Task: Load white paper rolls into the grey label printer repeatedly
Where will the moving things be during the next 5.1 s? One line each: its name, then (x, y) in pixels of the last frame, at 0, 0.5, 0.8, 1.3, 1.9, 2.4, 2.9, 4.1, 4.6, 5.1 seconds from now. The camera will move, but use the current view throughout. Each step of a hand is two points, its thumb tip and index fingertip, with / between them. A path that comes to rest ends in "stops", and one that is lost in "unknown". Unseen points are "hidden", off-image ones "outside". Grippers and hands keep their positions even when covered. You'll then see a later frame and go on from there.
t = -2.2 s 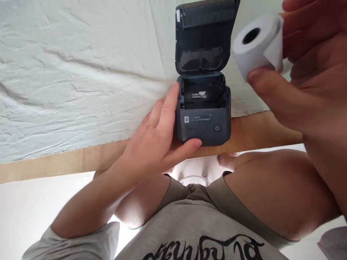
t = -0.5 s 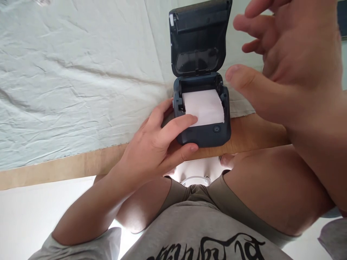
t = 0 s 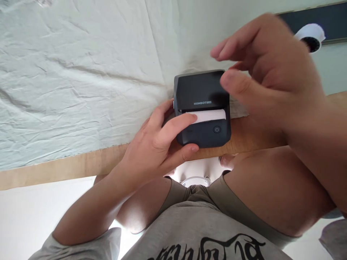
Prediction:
white paper roll with narrow core: hidden hidden hidden hidden hidden hidden hidden (207, 98) (207, 99) (227, 90)
left hand: (193, 146)/(195, 115) (197, 148)/(190, 102) (196, 144)/(183, 96) (201, 152)/(181, 96) (210, 152)/(183, 97) (211, 150)/(189, 100) (199, 135)/(187, 97) (203, 143)/(182, 98) (202, 143)/(183, 99) (202, 144)/(179, 100)
right hand: (221, 74)/(214, 61) (205, 94)/(203, 76) (210, 91)/(201, 76) (229, 111)/(212, 74) (227, 111)/(213, 72) (229, 113)/(218, 59) (220, 102)/(222, 69) (222, 56)/(225, 53) (204, 98)/(205, 85) unknown

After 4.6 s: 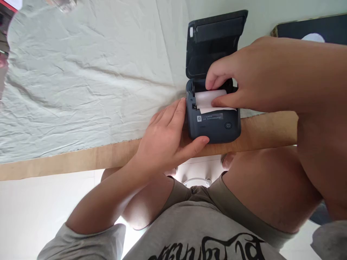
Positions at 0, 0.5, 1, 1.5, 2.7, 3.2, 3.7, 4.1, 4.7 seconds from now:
white paper roll with narrow core: (213, 100) (233, 92) (265, 80) (256, 88) stops
white paper roll with wide core: (313, 39) (313, 39) (313, 39) (313, 39) (306, 64) (287, 72) (247, 88) (214, 91) (205, 96)

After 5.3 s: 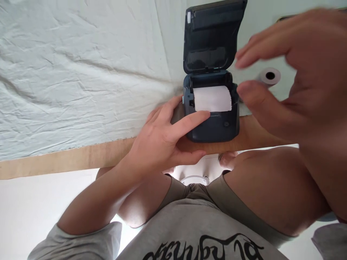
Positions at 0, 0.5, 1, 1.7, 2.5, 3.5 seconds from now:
left hand: (199, 147)/(206, 114) (198, 149)/(209, 111) (195, 147)/(207, 115) (194, 146)/(206, 115) (195, 147)/(204, 100) (210, 149)/(186, 94)
right hand: (239, 92)/(232, 69) (217, 107)/(218, 63) (232, 67)/outside unknown

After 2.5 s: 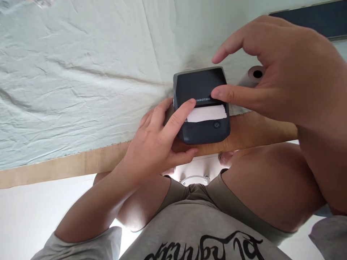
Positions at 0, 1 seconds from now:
left hand: (191, 149)/(194, 102) (203, 151)/(178, 96)

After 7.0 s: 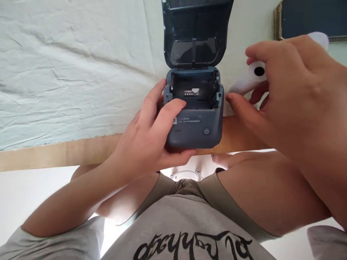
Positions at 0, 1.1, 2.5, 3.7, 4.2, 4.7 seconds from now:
grey label printer: (194, 107) (192, 106) (189, 106) (185, 103) (194, 106) (195, 108)
white paper roll with narrow core: (248, 79) (209, 86) (195, 86) (182, 91) (195, 105) hidden
left hand: (192, 151)/(186, 106) (201, 149)/(181, 79) (195, 145)/(181, 79) (192, 148)/(173, 73) (189, 146)/(186, 125) (190, 147)/(182, 126)
right hand: (232, 89)/(244, 53) (207, 80)/(211, 79) (196, 85)/(197, 78) unknown

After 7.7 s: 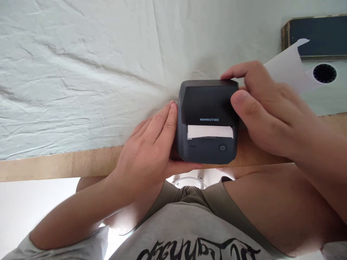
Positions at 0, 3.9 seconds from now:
left hand: (207, 161)/(189, 103) (197, 161)/(194, 107)
right hand: (236, 92)/(218, 86) (283, 100)/(272, 79)

